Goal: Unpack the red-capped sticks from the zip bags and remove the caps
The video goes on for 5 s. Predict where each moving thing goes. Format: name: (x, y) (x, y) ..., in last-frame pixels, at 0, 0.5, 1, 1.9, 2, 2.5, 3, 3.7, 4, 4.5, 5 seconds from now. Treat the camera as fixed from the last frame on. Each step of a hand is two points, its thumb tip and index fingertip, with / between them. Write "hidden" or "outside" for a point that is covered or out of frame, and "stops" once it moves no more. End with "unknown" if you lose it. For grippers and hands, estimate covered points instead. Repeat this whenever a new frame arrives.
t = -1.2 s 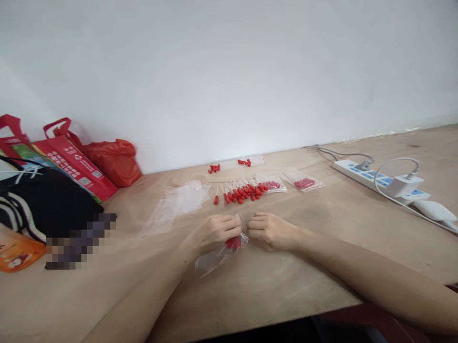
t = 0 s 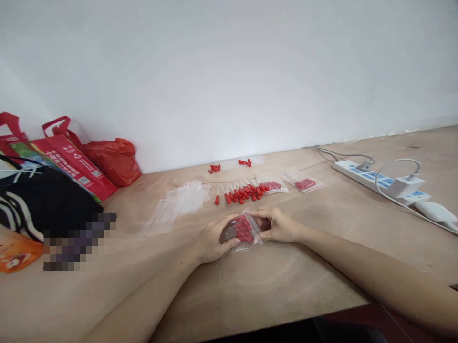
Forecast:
bunch of red-capped sticks: hidden hidden (249, 227) (259, 221) (259, 222) (259, 210) (270, 205) (255, 181) (257, 184) (258, 186) hidden
red-capped stick: hidden hidden hidden hidden hidden hidden (244, 225) (244, 225) (244, 225) (248, 227) (270, 209)
left hand: (239, 241)/(240, 217) (239, 237)/(239, 215) (239, 235)/(240, 218) (238, 234)/(239, 217) (238, 234)/(239, 217) (234, 231)/(236, 212) (233, 232)/(239, 218) (232, 234)/(239, 219) (232, 234)/(239, 220) (236, 236)/(241, 219) (239, 259)/(246, 223)
right hand: (253, 243)/(243, 218) (250, 244)/(247, 223) (254, 240)/(253, 231) (262, 231)/(254, 222) (259, 236)/(250, 219) (268, 209)/(266, 202) (275, 208)/(271, 202) (250, 184)/(253, 180) (249, 185)/(254, 178) (248, 229)/(247, 226) (270, 213)/(272, 210)

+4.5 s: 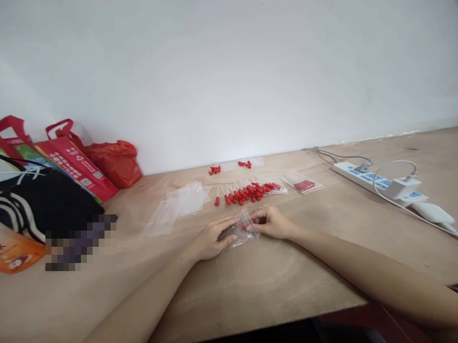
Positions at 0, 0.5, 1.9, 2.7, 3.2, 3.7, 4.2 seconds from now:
clear zip bag: (239, 232) (243, 236) (176, 204) (175, 212) stops
clear zip bag: (274, 187) (274, 187) (276, 187) (272, 183) (277, 166) (247, 236) (240, 231)
red-capped stick: (248, 228) (269, 210) hidden hidden hidden hidden hidden
left hand: (236, 237)/(241, 220) (238, 259)/(246, 224) (169, 202)/(161, 201) (229, 207)/(223, 193) (237, 205)/(230, 186) (227, 228)/(228, 207) (246, 234)/(246, 214)
right hand: (248, 230)/(247, 227) (270, 214)/(271, 211) (280, 181)/(281, 182) (279, 177)/(279, 181) (288, 159)/(289, 161) (252, 218)/(251, 215) (254, 228)/(257, 229)

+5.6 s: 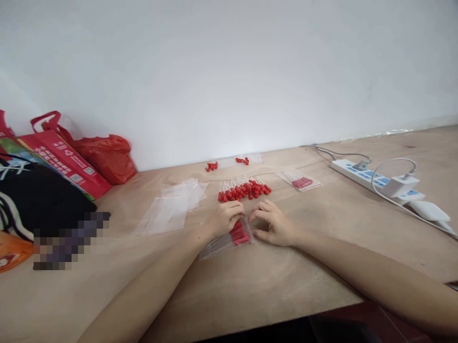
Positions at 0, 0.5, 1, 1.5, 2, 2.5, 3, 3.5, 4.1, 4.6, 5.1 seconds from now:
clear zip bag: (231, 237) (232, 237) (231, 238) (229, 234) (238, 230) (242, 219) (241, 222) stops
bunch of red-capped sticks: hidden hidden hidden hidden hidden hidden (251, 218) (258, 215) (291, 180) (273, 184) (271, 187)
left hand: (239, 214)/(246, 219) (237, 216)/(244, 221) (245, 217)/(248, 222) (243, 216)/(242, 224) (235, 246)/(240, 219) (239, 232)/(241, 211) (239, 233)/(243, 212) (239, 233)/(242, 215) (239, 234)/(243, 212) (238, 235)/(243, 215) (238, 235)/(242, 216)
right hand: (256, 232)/(251, 225) (253, 230)/(252, 231) (253, 225)/(252, 226) (254, 224)/(256, 231) (263, 223)/(252, 227) (254, 219)/(244, 205) (253, 233)/(253, 223) (259, 226)/(257, 217) (293, 180)/(295, 177) (273, 187)/(269, 181) (279, 181)/(280, 180)

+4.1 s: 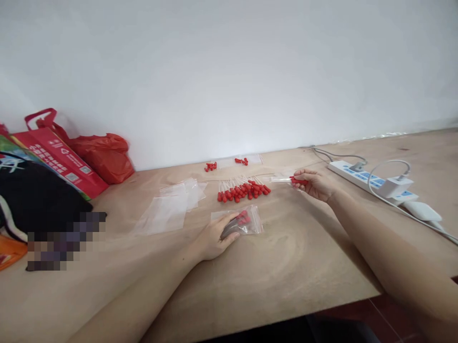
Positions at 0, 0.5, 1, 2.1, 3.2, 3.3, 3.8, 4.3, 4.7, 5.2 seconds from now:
clear zip bag: (242, 222) (241, 222) (241, 222) (240, 226) (231, 226) (230, 226) (188, 204) (169, 207) (150, 219) (144, 230)
clear zip bag: (301, 182) (301, 182) (301, 182) (301, 182) (301, 182) (301, 182) (296, 182) (297, 181) hidden (246, 236)
bunch of red-capped sticks: (290, 180) (272, 184) (270, 187) (270, 187) hidden hidden hidden hidden hidden hidden
small bunch of red-capped sticks: (242, 218) (242, 218) (242, 218) (248, 224) (273, 183) (273, 185) (274, 185) hidden hidden hidden
left hand: (238, 234)/(243, 212) (238, 235)/(242, 216) (237, 235)/(241, 216) (239, 237)/(243, 217) (221, 217)/(217, 208) (221, 219)/(217, 211) (179, 195)/(177, 197) (156, 207)/(152, 203) (173, 196)/(169, 190) (240, 234)/(244, 221)
right hand: (292, 180)/(294, 178) (272, 188)/(268, 182) (278, 182)/(278, 180) (253, 236)/(253, 225) (275, 184)/(272, 183) (276, 184)/(272, 186) (301, 180)/(311, 181) (307, 176)/(309, 179) (261, 203)/(266, 205) (253, 225)/(251, 212)

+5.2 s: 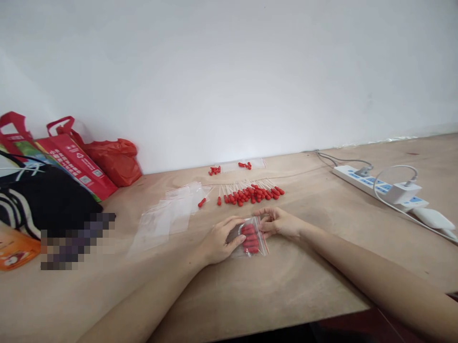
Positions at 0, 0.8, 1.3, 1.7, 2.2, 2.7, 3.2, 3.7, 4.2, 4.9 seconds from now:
clear zip bag: (248, 237) (248, 240) (239, 239) (237, 240) (237, 243) (230, 245) (238, 239) (240, 234) stops
bunch of red-capped sticks: hidden hidden hidden hidden hidden hidden hidden (248, 229) (256, 221) (275, 206)
left hand: (243, 237)/(247, 224) (251, 228)/(258, 228) (242, 222)/(248, 229) (245, 225)/(247, 228) (248, 229)/(243, 233) unknown
right hand: (256, 229)/(254, 216) (253, 228)/(259, 215) (255, 232)/(248, 235) (255, 230)/(254, 234) (253, 234)/(256, 237) (256, 237)/(257, 240) (251, 231)/(246, 232) (247, 245)/(249, 230) (255, 228)/(254, 223) (282, 209)/(278, 202)

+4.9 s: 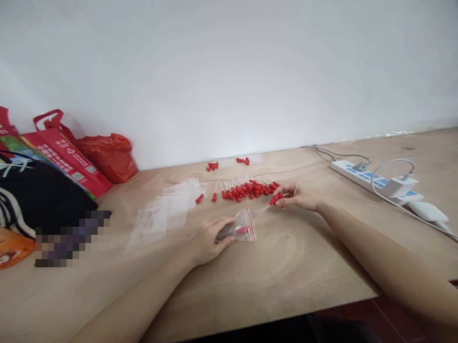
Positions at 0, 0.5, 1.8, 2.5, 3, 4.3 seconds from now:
clear zip bag: (238, 229) (238, 227) (238, 232) (236, 230) (196, 209) (158, 213)
bunch of red-capped sticks: (273, 201) (294, 170) (273, 185) hidden hidden hidden
red-capped stick: (241, 231) (241, 231) hidden (276, 176) (273, 186) (276, 184)
red-capped stick: (200, 197) (200, 197) (200, 197) (200, 197) hidden (190, 189)
left hand: (232, 238)/(236, 222) (232, 238)/(236, 222) (231, 237)/(237, 223) (226, 228)/(231, 219) (186, 203)/(184, 206) (191, 192)/(190, 192)
right hand: (279, 205)/(275, 197) (297, 174)/(299, 172) unknown

